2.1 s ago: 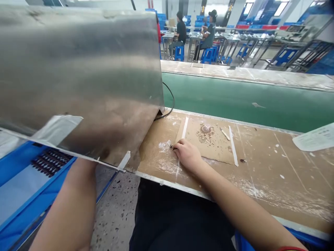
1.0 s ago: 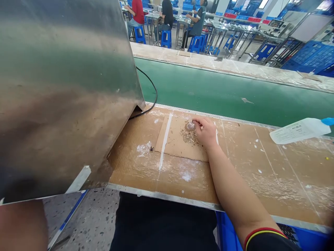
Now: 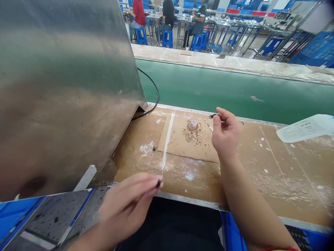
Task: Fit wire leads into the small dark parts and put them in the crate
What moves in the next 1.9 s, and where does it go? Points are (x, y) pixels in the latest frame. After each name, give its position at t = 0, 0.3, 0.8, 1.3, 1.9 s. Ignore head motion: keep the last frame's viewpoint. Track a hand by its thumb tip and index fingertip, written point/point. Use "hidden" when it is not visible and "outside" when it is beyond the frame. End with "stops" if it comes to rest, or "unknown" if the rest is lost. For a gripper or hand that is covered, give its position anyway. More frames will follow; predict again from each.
small black wire lead piece with brass contacts: (212, 116) (204, 130) (199, 133) (196, 134) (194, 136)
right hand: (216, 118)/(215, 112) (207, 132)/(205, 130) (201, 135)/(200, 132) (198, 136)/(198, 133) (195, 139)/(195, 135)

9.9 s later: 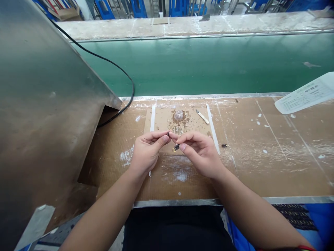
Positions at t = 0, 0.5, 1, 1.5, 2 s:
small black wire lead piece with brass contacts: (176, 147) (174, 138) stops
right hand: (180, 146)/(179, 145) (178, 143)/(176, 135) (175, 144)/(174, 137) (175, 144)/(174, 138) (175, 144)/(173, 141)

